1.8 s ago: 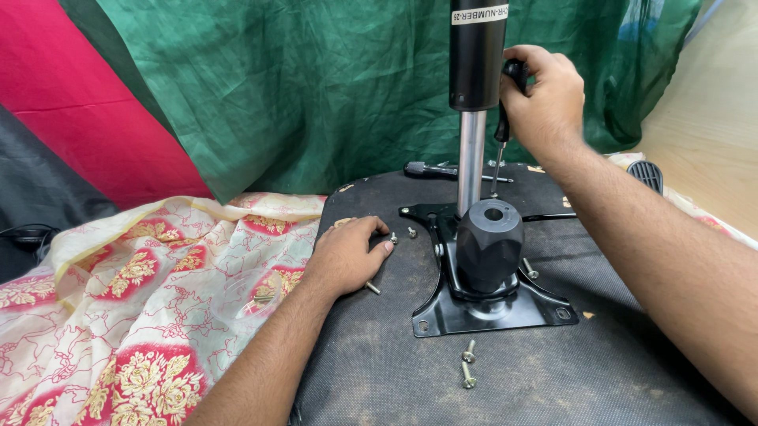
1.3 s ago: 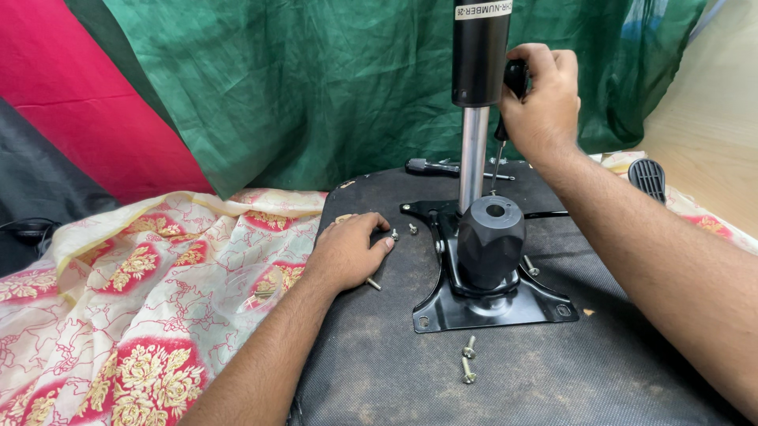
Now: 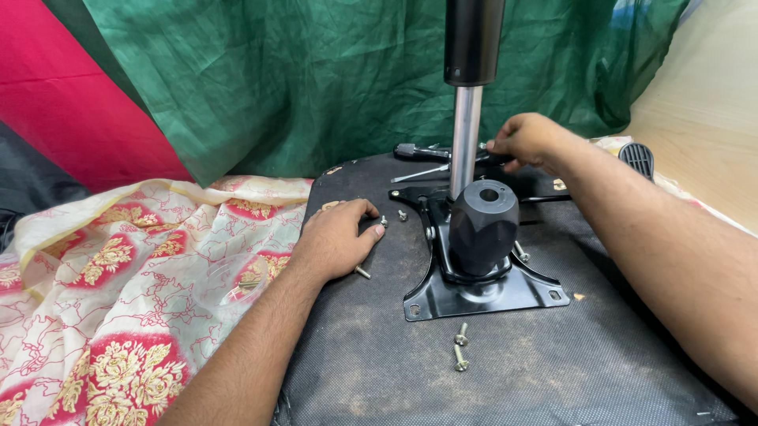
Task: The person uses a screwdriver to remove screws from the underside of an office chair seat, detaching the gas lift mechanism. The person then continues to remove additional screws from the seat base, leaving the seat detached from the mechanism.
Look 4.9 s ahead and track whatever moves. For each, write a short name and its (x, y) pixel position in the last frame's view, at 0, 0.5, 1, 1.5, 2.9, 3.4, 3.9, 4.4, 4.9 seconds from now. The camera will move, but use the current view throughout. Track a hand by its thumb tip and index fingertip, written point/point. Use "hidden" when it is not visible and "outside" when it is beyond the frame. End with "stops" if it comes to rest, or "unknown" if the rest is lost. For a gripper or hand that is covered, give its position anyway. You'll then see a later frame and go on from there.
black-handled screwdriver: (448, 168) (426, 177) (426, 177) (426, 177) (426, 177) (426, 177) (437, 171) (421, 125) (442, 96)
left hand: (381, 230)/(370, 216) (383, 229)/(373, 214) (383, 230)/(374, 215) (384, 229)/(376, 213) (385, 229)/(378, 219) (387, 229)/(380, 216) (397, 198)/(383, 183) (399, 194)/(390, 179) (399, 194)/(393, 181)
right hand: (486, 146)/(497, 148) (478, 181)/(479, 145) (482, 184)/(476, 145) (487, 183)/(484, 164) (533, 233)/(537, 214) (531, 162)/(522, 150) (499, 162)/(495, 149) (448, 73)/(451, 50) (470, 50)/outside

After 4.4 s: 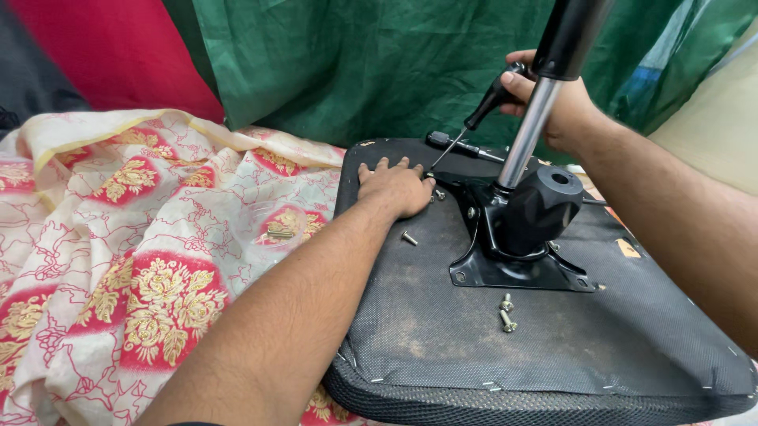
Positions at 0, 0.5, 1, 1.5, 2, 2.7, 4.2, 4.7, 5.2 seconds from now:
black-handled screwdriver: (474, 120) (507, 96) (559, 76) (448, 105) stops
right hand: (507, 79)/(512, 59) (534, 63)/(567, 16) (594, 54)/(631, 34) (446, 75)/(460, 24) (444, 79)/(455, 37) (448, 81)/(460, 41) (456, 60)/(474, 35) stops

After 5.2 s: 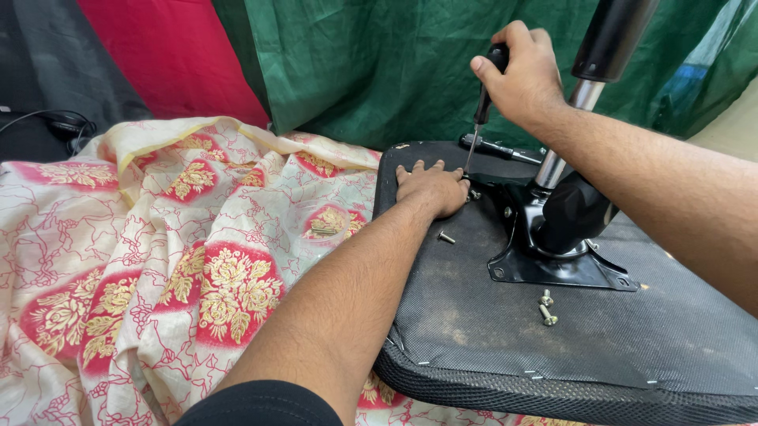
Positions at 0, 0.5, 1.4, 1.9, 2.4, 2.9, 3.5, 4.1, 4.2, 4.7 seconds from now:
right hand: (484, 64)/(503, 39) (502, 63)/(509, 35) (501, 63)/(509, 35) (503, 61)/(508, 48) (469, 55)/(491, 59) (475, 57)/(495, 64) (489, 58)/(506, 67) (498, 55)/(506, 72) (490, 52)/(502, 70) (487, 49)/(503, 66)

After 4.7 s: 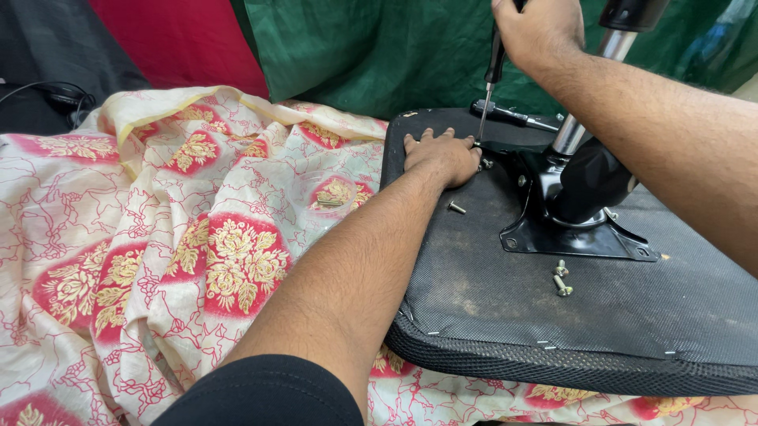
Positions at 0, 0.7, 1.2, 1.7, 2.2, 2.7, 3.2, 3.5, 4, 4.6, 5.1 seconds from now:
right hand: (502, 2)/(520, 22) (496, 12)/(519, 23) (499, 11)/(523, 26) (497, 10)/(520, 22) (495, 8)/(516, 23) (494, 6)/(519, 19) (496, 8)/(516, 21) (511, 13)/(520, 31) (512, 2)/(518, 25) (509, 6)/(518, 24) outside/(519, 1)

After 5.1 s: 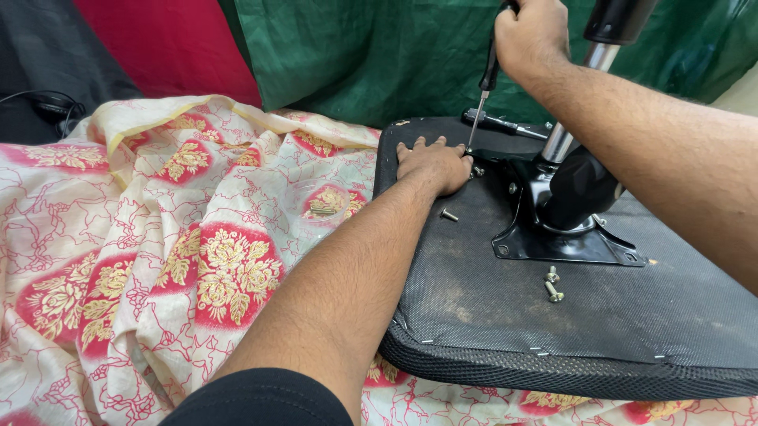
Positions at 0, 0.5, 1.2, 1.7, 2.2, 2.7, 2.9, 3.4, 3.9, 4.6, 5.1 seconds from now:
right hand: (505, 12)/(505, 13) (502, 12)/(501, 19) (495, 14)/(504, 17) (490, 17)/(499, 6) (485, 17)/(493, 6) (485, 14)/(496, 3) (505, 10)/(505, 2) (506, 12)/(504, 5) (503, 10)/outside (492, 13)/(500, 5) (487, 12)/outside

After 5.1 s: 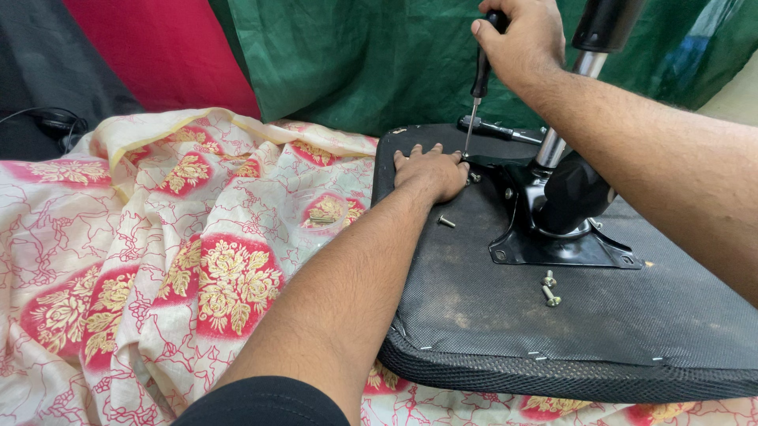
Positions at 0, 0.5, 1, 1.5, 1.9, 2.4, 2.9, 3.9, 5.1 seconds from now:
right hand: (479, 27)/(488, 14) (481, 29)/(493, 17) (483, 27)/(491, 11) (490, 28)/(498, 11) (480, 29)/(491, 15) (482, 22)/(492, 11) (486, 25)/(494, 13) (483, 27)/(494, 9) (495, 21)/(497, 1)

